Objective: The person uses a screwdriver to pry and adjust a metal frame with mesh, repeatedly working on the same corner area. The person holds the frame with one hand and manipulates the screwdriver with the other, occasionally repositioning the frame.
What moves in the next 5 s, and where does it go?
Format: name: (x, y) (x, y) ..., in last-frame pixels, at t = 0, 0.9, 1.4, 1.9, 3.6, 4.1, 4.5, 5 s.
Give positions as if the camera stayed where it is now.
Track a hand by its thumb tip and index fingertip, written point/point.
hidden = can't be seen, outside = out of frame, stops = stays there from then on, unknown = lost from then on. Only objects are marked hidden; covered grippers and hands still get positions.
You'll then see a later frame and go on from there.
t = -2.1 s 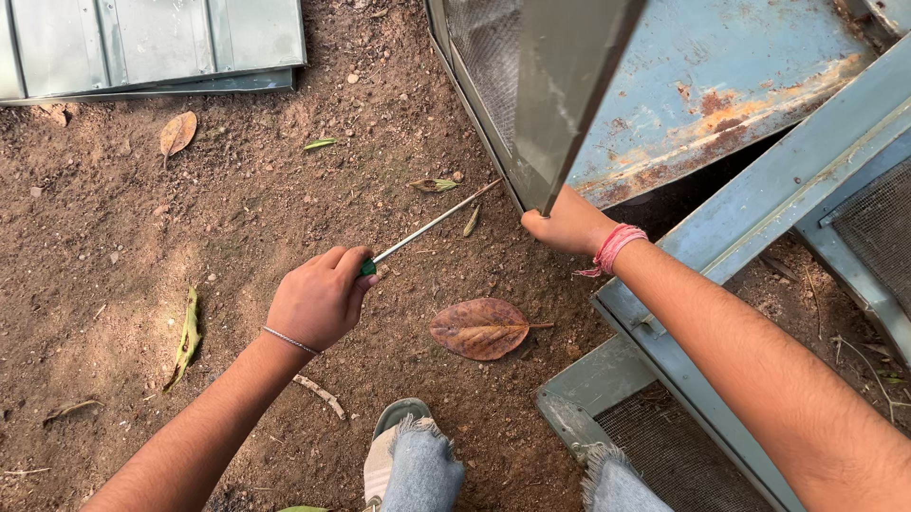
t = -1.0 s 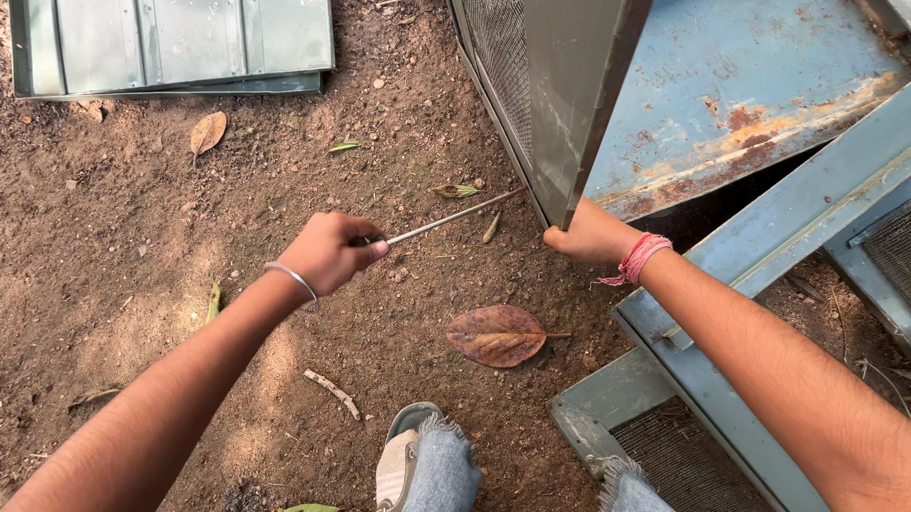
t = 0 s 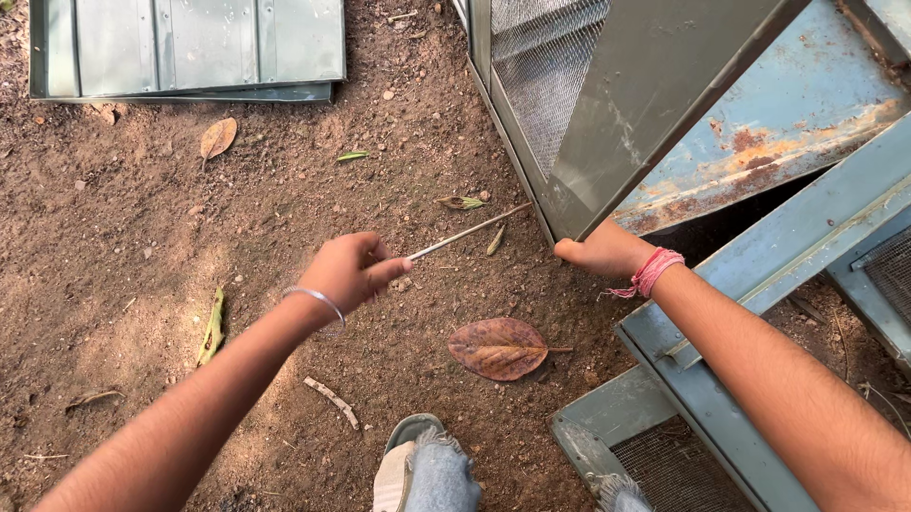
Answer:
green-handled screwdriver: (426, 252) (418, 252) (413, 237) (406, 232) (427, 237) (411, 227) (405, 232) (396, 236)
grey-green metal frame with mesh: (591, 74) (607, 79) (607, 72) (615, 67) (539, 133) (552, 201) (563, 164) (583, 96)
left hand: (412, 267)/(389, 274) (402, 276)/(385, 264) (398, 261)/(381, 251) (373, 253)/(378, 237) (398, 250)/(397, 244) (389, 244)/(382, 239) (381, 246)/(381, 235) (371, 251)/(371, 243)
right hand: (561, 247)/(565, 235) (566, 243)/(572, 239) (568, 243)/(574, 237) (568, 243)/(572, 231) (567, 239)/(593, 246) (554, 239)/(586, 249) unknown

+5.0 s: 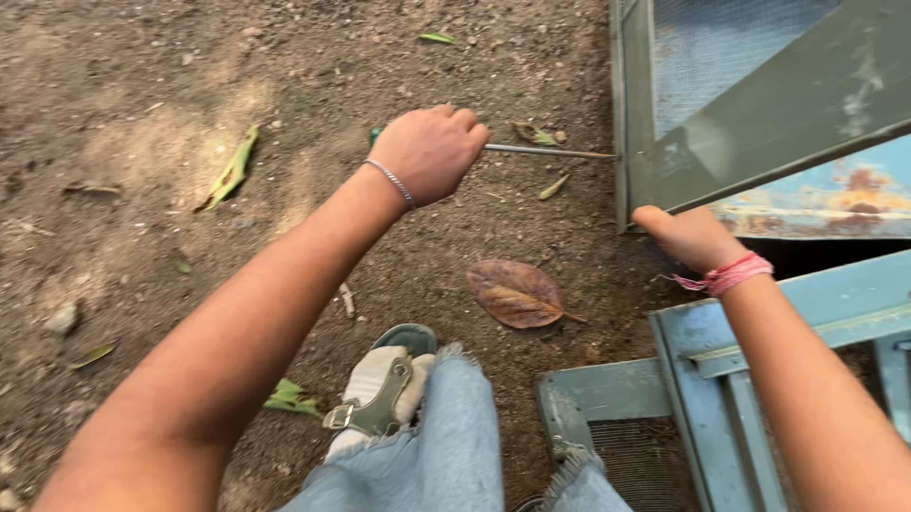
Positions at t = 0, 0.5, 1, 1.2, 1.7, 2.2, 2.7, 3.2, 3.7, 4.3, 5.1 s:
green-handled screwdriver: (494, 146) (490, 147) (495, 138) (496, 142) (502, 187) (502, 191) (496, 158) (493, 149) (496, 159) (494, 131) (493, 135)
grey-green metal frame with mesh: (747, 71) (806, 31) (810, 28) (813, 26) (819, 21) (826, 28) (819, 33) (819, 36) (814, 48) (822, 44) (811, 47)
left hand: (463, 153)/(464, 144) (460, 161)/(492, 141) (473, 152)/(491, 141) (470, 153)/(483, 146) (503, 190)/(503, 197) (500, 184)/(504, 207) (485, 171)/(493, 164) (486, 168)/(485, 162) (501, 165)/(493, 174) (495, 150)/(489, 147) (506, 148)/(502, 145)
right hand: (640, 214)/(644, 204) (643, 212)/(648, 202) (644, 213)/(648, 210) (643, 216)/(647, 213) (644, 216)/(648, 210) (644, 218)/(651, 216) (644, 215)/(646, 198) (646, 218)/(651, 217) (642, 222)/(648, 213) (645, 224)/(653, 223) (644, 220)/(651, 216)

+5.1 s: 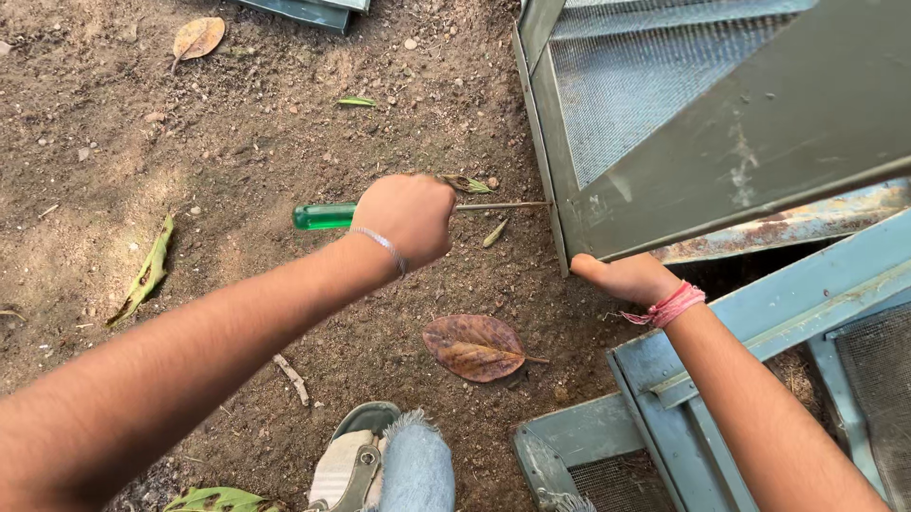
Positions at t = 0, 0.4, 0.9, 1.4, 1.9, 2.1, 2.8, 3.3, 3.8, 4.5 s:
green-handled screwdriver: (421, 210) (432, 253) (421, 213) (424, 212) (415, 205) (437, 252) (424, 234) (423, 206) (414, 178) (429, 260)
left hand: (436, 221)/(432, 217) (450, 241)/(443, 258) (460, 215)/(447, 208) (469, 215)/(456, 211) (465, 200)/(460, 210) (473, 230)/(479, 236) (481, 224)/(464, 229) (484, 204)/(477, 202) (487, 194)/(476, 190) (476, 218)/(464, 232)

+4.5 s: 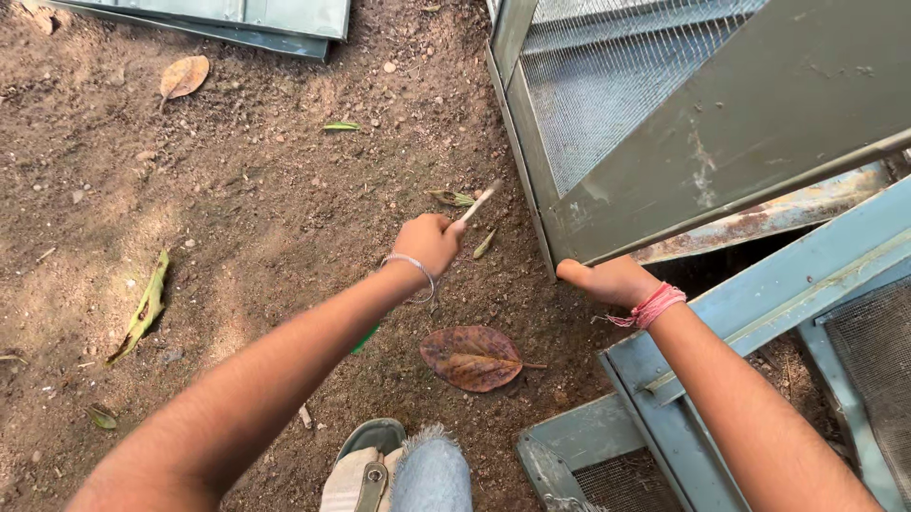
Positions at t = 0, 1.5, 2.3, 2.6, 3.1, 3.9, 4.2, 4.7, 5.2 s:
green-handled screwdriver: (420, 272) (414, 263) (414, 264) (412, 259) stops
grey-green metal frame with mesh: (666, 102) (669, 96) (672, 101) (669, 99) (670, 99) (667, 103) (667, 103) (663, 103) (636, 101)
left hand: (463, 227)/(452, 241) (398, 280)/(384, 276) (396, 284)/(382, 278) (393, 279)/(380, 274) (394, 278)/(379, 274) (393, 277)/(380, 273) (396, 280)/(382, 276) (395, 278)/(374, 264) (405, 265)/(378, 287)

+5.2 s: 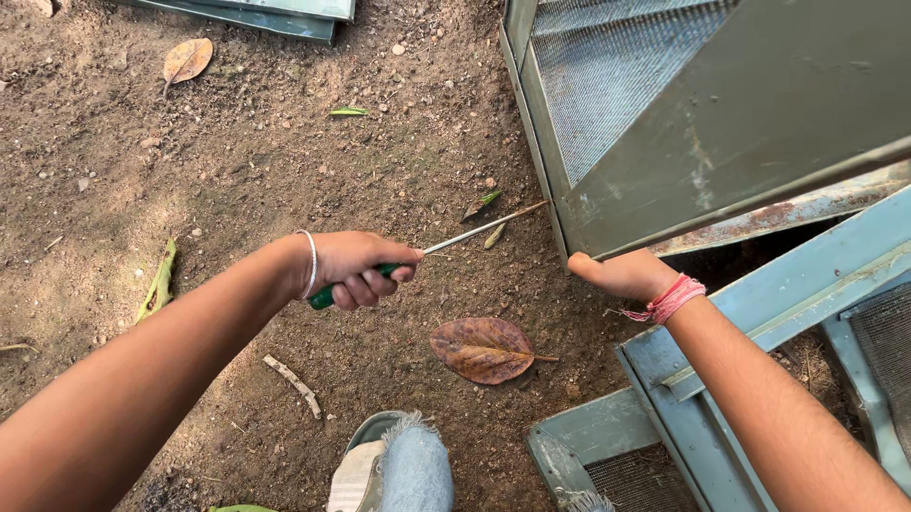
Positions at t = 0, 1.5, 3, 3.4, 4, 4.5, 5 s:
green-handled screwdriver: (428, 250) (429, 252) (433, 265) (423, 224) (441, 284) (411, 265) (510, 270)
grey-green metal frame with mesh: (662, 90) (676, 90) (659, 87) (653, 88) (651, 90) (610, 67) outside
left hand: (418, 259)/(391, 281) (427, 248)/(415, 272) (438, 247)/(443, 270) (448, 231)/(445, 217) (479, 252)/(464, 271) (437, 254)/(437, 229) (751, 181)/(706, 98)
right hand: (574, 262)/(581, 252) (572, 264)/(578, 253) (566, 266)/(576, 254) (569, 263)/(577, 258) (566, 262)/(573, 258) (562, 261)/(567, 214) (547, 261)/(556, 207)

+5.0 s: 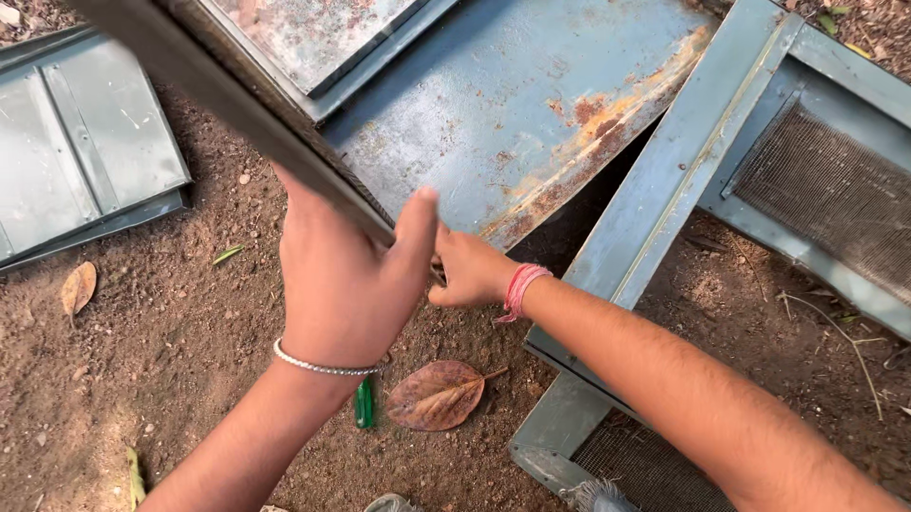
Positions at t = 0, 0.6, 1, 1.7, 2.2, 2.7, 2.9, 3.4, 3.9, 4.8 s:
grey-green metal frame with mesh: (249, 92) (236, 116) (233, 114) (228, 110) (227, 108) (226, 115) (226, 118) (224, 111) (227, 109) (238, 112)
left hand: (428, 199)/(342, 161) (418, 219)/(404, 258) (417, 218)/(403, 260) (414, 222)/(398, 261) (415, 222)/(402, 261) (413, 225)/(400, 266) (418, 225)/(402, 270) (417, 225)/(401, 267) (412, 224)/(399, 263) (414, 233)/(389, 258)
right hand: (436, 295)/(426, 240) (418, 241)/(411, 231) (416, 238)/(415, 234) (423, 235)/(415, 231) (409, 241)/(408, 235) (414, 246)/(412, 241) (416, 243)/(411, 237) (412, 248)/(410, 243) (424, 249)/(412, 239) (420, 246)/(411, 239)

